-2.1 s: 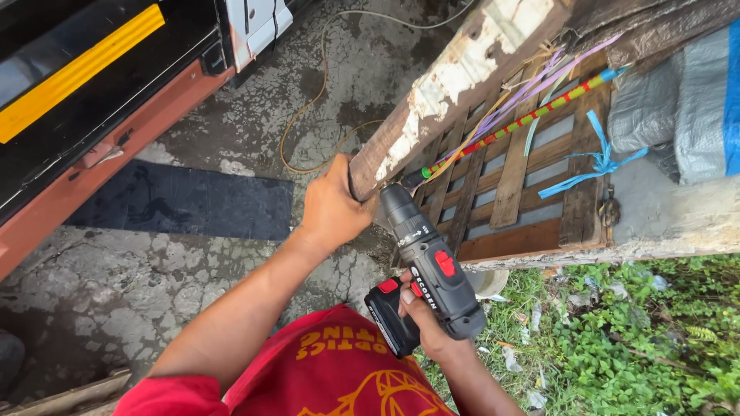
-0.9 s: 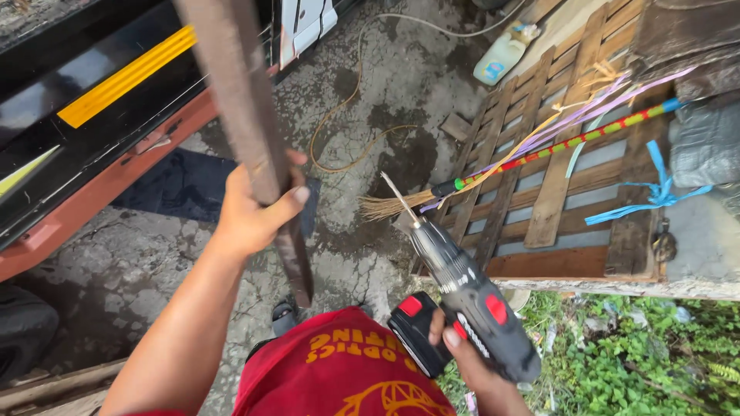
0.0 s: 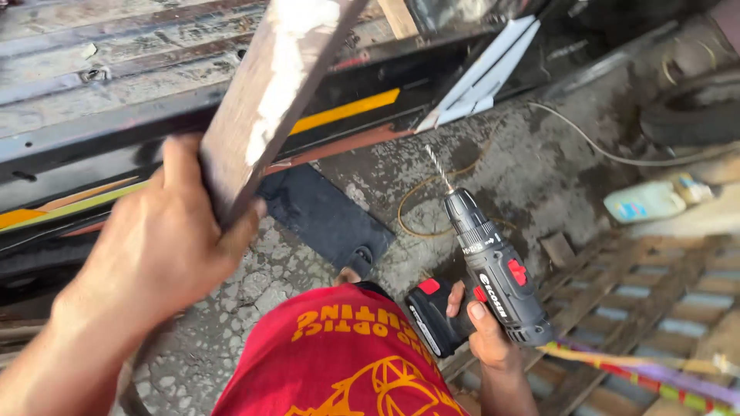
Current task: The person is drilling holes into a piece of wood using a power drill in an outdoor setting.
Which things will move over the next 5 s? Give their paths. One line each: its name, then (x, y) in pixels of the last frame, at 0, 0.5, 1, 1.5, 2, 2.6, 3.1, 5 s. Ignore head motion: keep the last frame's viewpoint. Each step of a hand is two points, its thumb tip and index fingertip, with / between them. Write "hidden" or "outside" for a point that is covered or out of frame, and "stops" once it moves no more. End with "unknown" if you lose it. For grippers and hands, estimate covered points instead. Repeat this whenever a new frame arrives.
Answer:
black and red cordless drill: (495, 275) (514, 154) (514, 102) (496, 89) (464, 73) (407, 24) outside outside
brown wooden plank with white patches: (237, 162) (147, 63) (250, 101) (255, 130) (193, 130) (201, 112) (160, 114) (160, 114)
long twist drill bit: (439, 168) (453, 71) (470, 25) (461, 33) (426, 29) outside outside outside
left hand: (260, 217)/(211, 173) (195, 37)/outside (229, 42)/(216, 8) (233, 62)/(229, 42) (189, 100)/(173, 70) (222, 63)/(204, 34) outside outside
right hand: (476, 308)/(474, 272) (503, 184)/(489, 164) (488, 128)/(472, 132) (468, 112)/(458, 124) (436, 90)/(429, 110) (382, 39)/(395, 37) (344, 2)/(351, 11) (413, 114)/(418, 97)

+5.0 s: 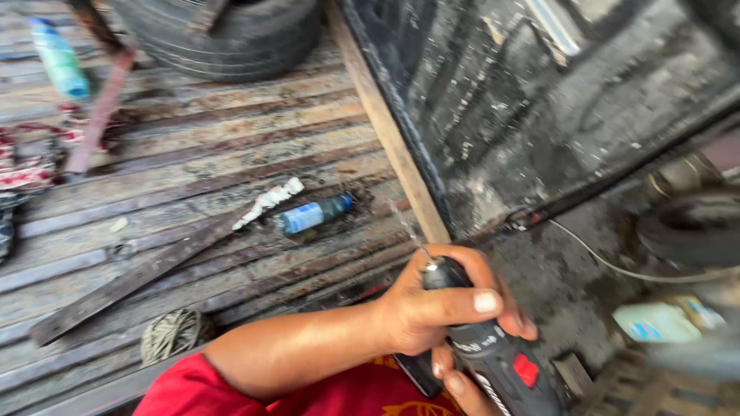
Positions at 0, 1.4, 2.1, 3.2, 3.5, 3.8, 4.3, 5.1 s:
black and red cordless drill: (491, 352) (464, 328) (461, 339) (500, 348) (497, 358) (507, 346) (534, 307) (551, 334)
long twist drill bit: (409, 229) (415, 218) (365, 155) hidden hidden hidden hidden hidden
short metal driver bit: hidden hidden hidden hidden hidden (424, 177) (477, 168) (514, 221)
left hand: (491, 301)/(477, 321) (463, 236)/(463, 257) (361, 133)/(400, 165) (392, 273)/(396, 268) (397, 272)/(401, 268) (420, 183)/(424, 173) (466, 166)/(483, 161) (498, 217)/(515, 216)
right hand: (449, 415)/(452, 388) (432, 348)/(431, 310) (418, 353)/(427, 309) (462, 358)/(477, 332) (463, 356)/(482, 333) (481, 354)/(485, 311) (517, 345)/(495, 298) (524, 366)/(508, 304)

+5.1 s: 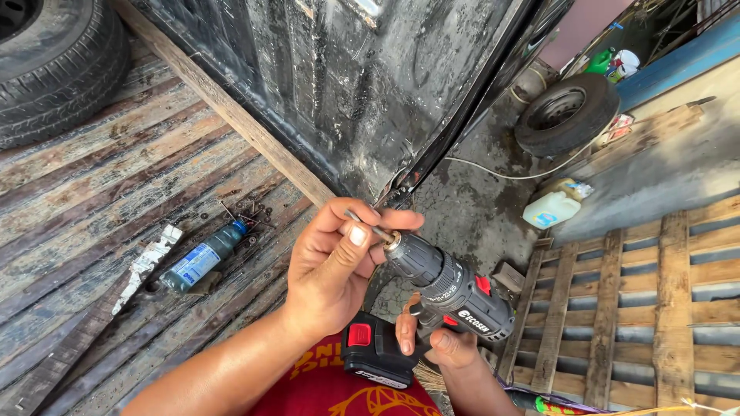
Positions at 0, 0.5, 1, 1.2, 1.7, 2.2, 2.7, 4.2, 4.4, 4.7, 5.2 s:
black and red cordless drill: (453, 296) (459, 310) (458, 328) (455, 317) (460, 316) (450, 323) (455, 325) (438, 318) (439, 321) (447, 326) (449, 332)
short metal driver bit: (369, 225) (375, 241) (361, 244) (356, 245) (366, 252) (367, 268) (372, 270) (370, 250) (370, 251) (372, 245) (379, 250)
left hand: (352, 228)/(369, 218) (368, 245)/(387, 240) (364, 249)/(380, 238) (347, 258)/(372, 245) (357, 259)/(377, 246) (362, 276)/(388, 271) (364, 278)/(390, 276) (367, 261)/(391, 259) (366, 263)/(391, 261) (373, 260)/(391, 255) (426, 294)/(425, 231)
right hand: (439, 338)/(412, 283) (450, 351)/(408, 306) (441, 366)/(400, 308) (445, 376)/(401, 300) (429, 339)/(397, 297) (428, 353)/(443, 298) (443, 353)/(453, 301) unknown

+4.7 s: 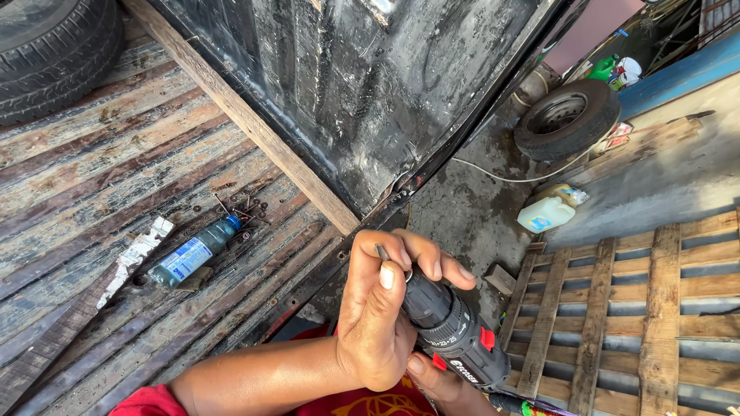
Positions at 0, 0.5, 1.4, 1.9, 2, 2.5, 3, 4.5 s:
black and red cordless drill: (456, 339) (457, 345) (412, 263) (388, 246) (402, 238) (373, 307) (369, 372) outside
brown wooden plank with white patches: (67, 328) (67, 328) (67, 328) (67, 328) (67, 328) (67, 328) (72, 325) outside
short metal driver bit: (387, 257) (384, 253) (382, 205) (388, 211) (397, 207) (379, 262) hidden outside
left hand: (389, 273)/(406, 267) (445, 312)/(443, 244) (422, 224)/(407, 233) (395, 241)/(380, 215) (392, 245)/(372, 203) (178, 263)/(155, 237) (110, 335)/(67, 310) outside
right hand: (417, 362)/(417, 288) (417, 361)/(406, 338) (393, 293)/(381, 233) (366, 301)/(346, 264) (375, 303)/(355, 274) (380, 324)/(357, 318) (366, 386)/(341, 389) outside

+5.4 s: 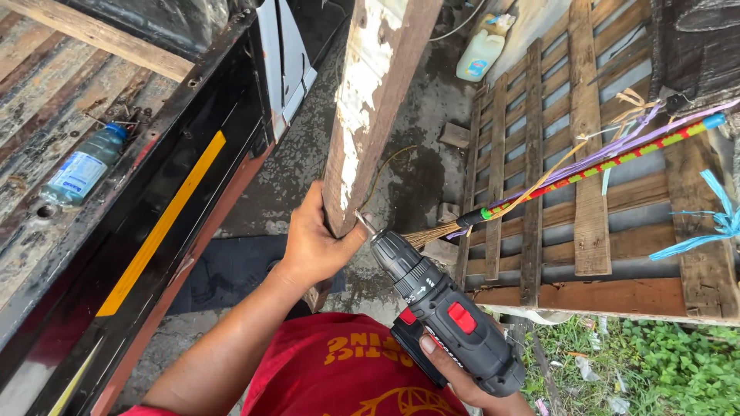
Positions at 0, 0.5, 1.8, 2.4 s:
black and red cordless drill: (442, 312) (449, 332) (459, 333) (463, 338)
brown wooden plank with white patches: (353, 168) (362, 193) (357, 216) (361, 225)
short metal driver bit: (365, 223) (372, 242) (376, 250) (378, 263)
left hand: (366, 220)/(346, 192) (365, 239)/(345, 209) (368, 254)/(343, 224) (368, 265)/(342, 236)
right hand: (427, 341)/(433, 317) (431, 358)/(438, 334) (443, 366)/(446, 340) (447, 370)/(449, 344)

